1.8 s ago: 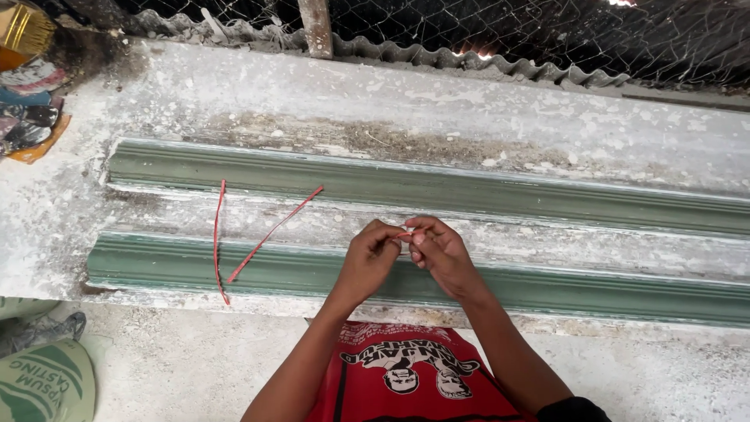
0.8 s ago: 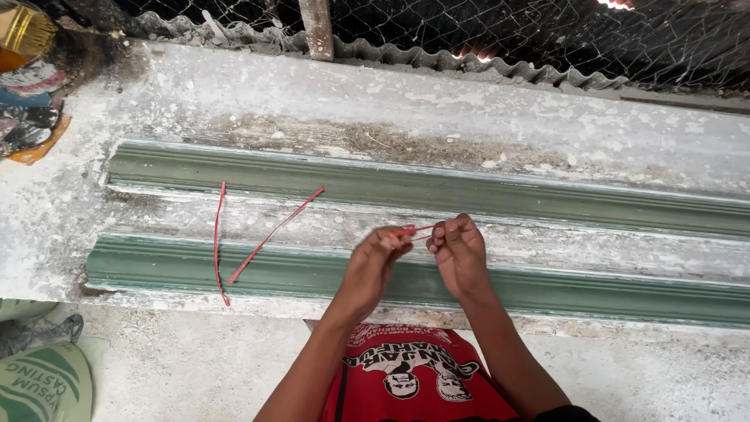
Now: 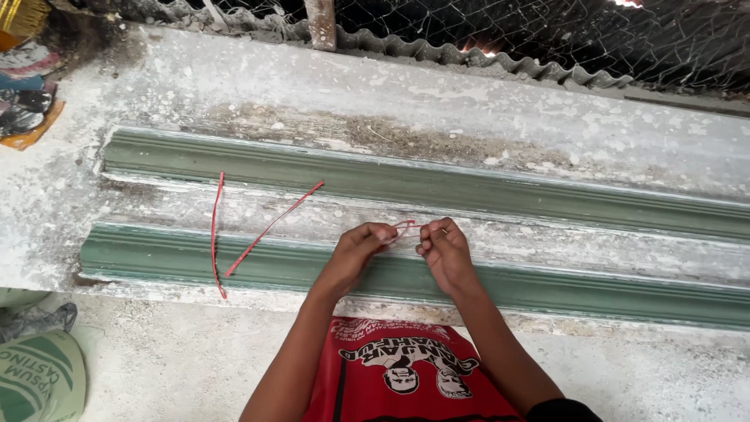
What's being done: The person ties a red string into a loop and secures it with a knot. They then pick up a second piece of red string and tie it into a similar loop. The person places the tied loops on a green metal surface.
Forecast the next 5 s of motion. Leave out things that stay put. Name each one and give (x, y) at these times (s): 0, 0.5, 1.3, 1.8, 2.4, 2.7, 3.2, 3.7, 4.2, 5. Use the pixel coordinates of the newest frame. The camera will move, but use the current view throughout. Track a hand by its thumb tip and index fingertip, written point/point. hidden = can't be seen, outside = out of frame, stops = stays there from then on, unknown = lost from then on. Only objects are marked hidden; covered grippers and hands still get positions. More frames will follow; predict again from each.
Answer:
red string: (408, 230) (394, 237) stops
red string: (272, 224) (272, 224) (272, 224) (297, 219) (382, 234) (391, 231) (398, 229) (396, 226) (360, 249) (347, 214)
left hand: (380, 231)/(388, 234) (372, 229)/(368, 232) (324, 221)/(319, 213) (303, 218)/(303, 212) (373, 227)/(381, 224) (382, 228)/(390, 228) (391, 245)/(390, 246) (391, 244)/(388, 244) (351, 254)/(370, 234) (349, 245)/(354, 245)
right hand: (433, 226)/(434, 228) (393, 242)/(396, 244) (413, 220)/(412, 219) (417, 227)/(409, 227) (412, 217)/(396, 218) (418, 210)/(400, 213) (408, 215)/(388, 214) (405, 214)/(385, 215) (378, 253)/(371, 259) (351, 239)/(342, 228)

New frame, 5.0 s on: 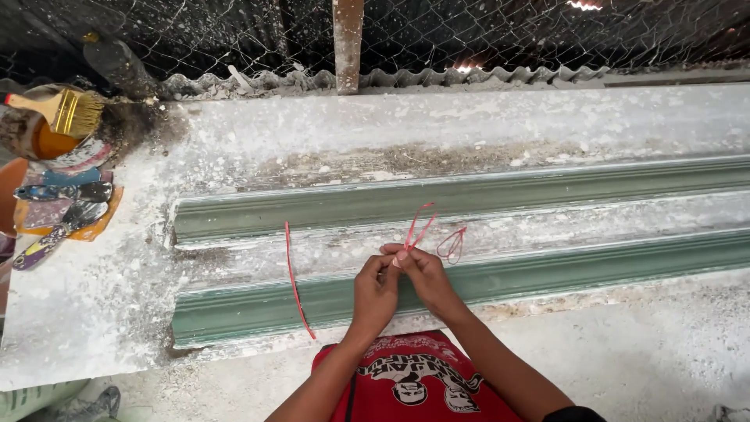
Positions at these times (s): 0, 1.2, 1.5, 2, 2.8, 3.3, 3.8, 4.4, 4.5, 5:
red string: (417, 229) (385, 291) (398, 296) (385, 280) (397, 267) (390, 272) (387, 264) (392, 262) (395, 262) (397, 267)
left hand: (398, 262)/(401, 262) (403, 326)/(407, 329) (397, 321)/(399, 319) (378, 267)/(387, 275) (392, 278)/(397, 268) (386, 281)/(390, 274) (385, 272)/(388, 270) (390, 263)/(388, 264) (393, 264)/(392, 264) (401, 275)/(393, 257)
right hand: (401, 256)/(386, 248) (411, 318)/(404, 320) (401, 312)/(394, 310) (390, 275)/(392, 272) (401, 268)/(407, 264) (394, 266)/(393, 261) (394, 270)/(392, 263) (402, 265)/(399, 262) (403, 265)/(400, 262) (422, 254)/(420, 250)

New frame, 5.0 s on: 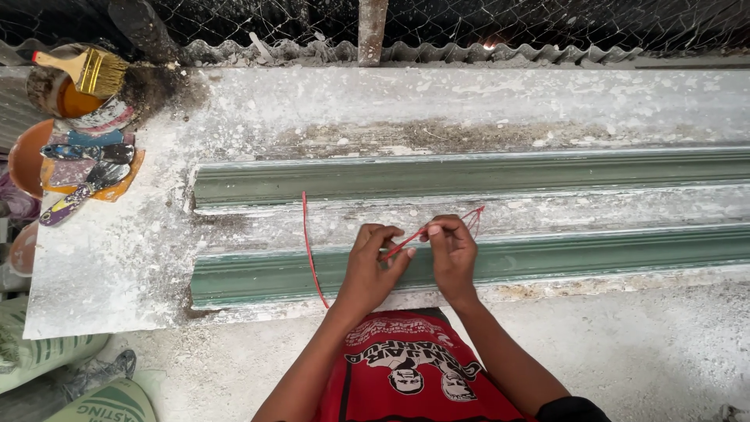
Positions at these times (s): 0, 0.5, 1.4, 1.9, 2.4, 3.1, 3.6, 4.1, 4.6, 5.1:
red string: (405, 241) (399, 234) (396, 230) (373, 240) (428, 255) (392, 250) (402, 241) (398, 252) (456, 213) (452, 211)
red string: (308, 250) (308, 250) (308, 250) (308, 250) (308, 250) (308, 250) (308, 250) (308, 250) (304, 233) (393, 232)
left hand: (410, 249)/(403, 230) (385, 237)/(388, 238) (361, 243)/(372, 243) (362, 222)/(371, 221) (425, 281)/(434, 283) (369, 235)/(366, 230) (397, 264)/(395, 268) (369, 251)/(360, 240) (317, 241)/(313, 232) (371, 270)/(389, 257)
right hand: (431, 231)/(429, 227) (411, 244)/(403, 247) (427, 226)/(414, 224) (397, 251)/(402, 256) (439, 230)/(437, 239) (410, 250)/(414, 254) (420, 236)/(419, 240) (409, 241)/(408, 245) (475, 200)/(472, 199) (393, 228)/(379, 228)

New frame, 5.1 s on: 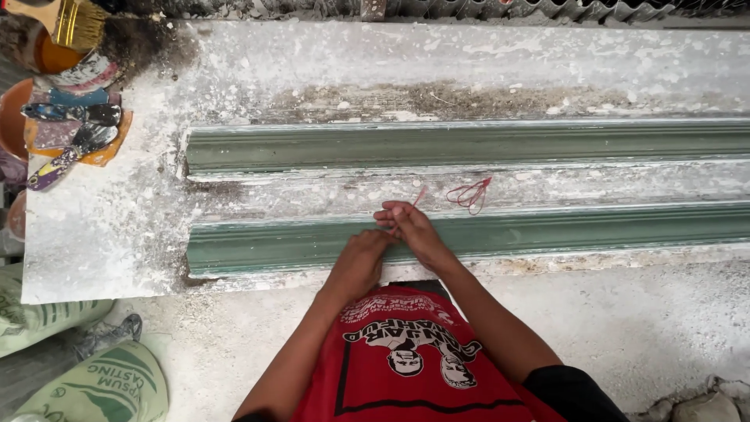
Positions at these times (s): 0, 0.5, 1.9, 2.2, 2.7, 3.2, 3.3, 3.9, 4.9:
red string: (404, 218) (382, 240) (403, 262) (397, 228) (418, 198) (412, 198) (408, 199) (415, 260) (412, 234)
left hand: (375, 251)/(394, 238) (384, 238)/(398, 243) (370, 250)/(385, 236) (367, 226)/(370, 223) (389, 223)/(389, 225) (396, 239)/(395, 231) (395, 241)/(392, 231) (408, 278)/(411, 276) (403, 235)/(408, 238)
right hand: (398, 207)/(384, 207) (416, 200)/(411, 210) (388, 243)/(381, 245) (417, 210)/(403, 200) (399, 218)/(383, 212) (404, 215)/(397, 217) (403, 219)/(396, 221) (409, 274)/(401, 273) (411, 240)/(416, 236)

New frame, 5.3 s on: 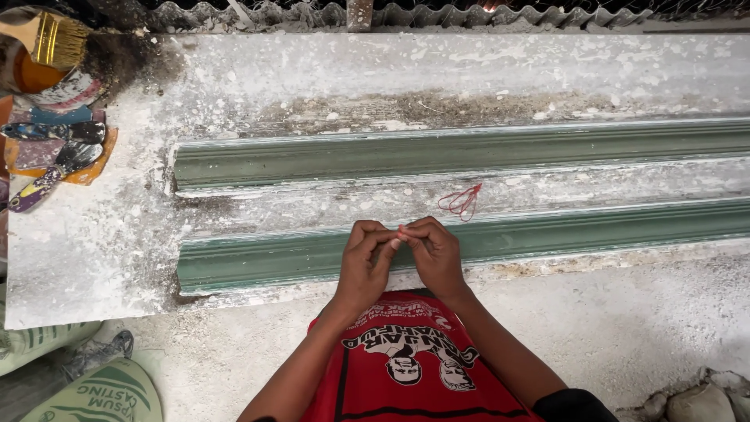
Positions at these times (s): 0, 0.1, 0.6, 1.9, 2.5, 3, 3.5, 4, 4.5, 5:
red string: (400, 233) (391, 235) (393, 248) (397, 230) (401, 232) (427, 236) (462, 236) (491, 219) (457, 217) (468, 218)
left hand: (396, 244)/(399, 236) (388, 243)/(391, 236) (387, 250)/(398, 252) (390, 231)/(392, 232) (389, 243)/(394, 237) (411, 248)/(417, 256) (465, 247)/(473, 247) (506, 241)/(515, 236) (429, 224)/(439, 225) (469, 234)/(467, 234)
right hand: (404, 235)/(403, 231) (398, 235)/(397, 233) (398, 243)/(399, 236) (402, 232)/(401, 230) (399, 258)/(389, 232) (433, 240)/(430, 247) (479, 226)/(473, 229) (492, 201)/(487, 205) (480, 208)/(482, 212) (486, 205)/(485, 208)

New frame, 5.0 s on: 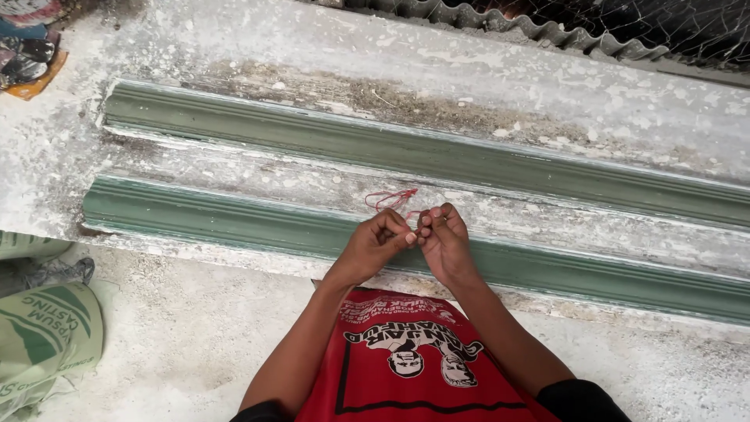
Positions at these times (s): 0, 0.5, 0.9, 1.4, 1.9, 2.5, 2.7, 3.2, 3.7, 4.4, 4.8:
red string: (394, 199) (394, 199) (394, 199) (394, 199) (404, 204) (396, 203) (393, 204) (403, 201) (426, 200) (438, 200) (494, 172)
red string: (384, 198) (384, 198) (384, 198) (384, 198) (401, 202) (396, 202) (393, 203) (403, 201) (426, 200) (438, 200) (494, 172)
red string: (415, 223) (417, 222) (406, 219) (408, 223) (404, 210) (397, 204) (394, 204) (401, 199) (415, 203) (422, 199) (455, 171)
left hand: (410, 238)/(409, 238) (385, 220)/(399, 225) (402, 224)/(396, 228) (388, 215)/(386, 207) (380, 217)/(383, 211) (384, 209)/(391, 199) (383, 211)/(384, 200) (390, 208)/(397, 196) (415, 199)/(420, 180) (424, 193)/(426, 177) (447, 164)/(443, 137)
right hand: (437, 213)/(437, 217) (438, 213)/(438, 215) (427, 210)/(427, 212) (421, 218)/(425, 219) (416, 214)/(418, 211) (401, 208)/(404, 193) (399, 209)/(400, 196) (402, 211)/(401, 192) (420, 216)/(420, 204) (423, 214)/(421, 217) (457, 197)/(452, 199)

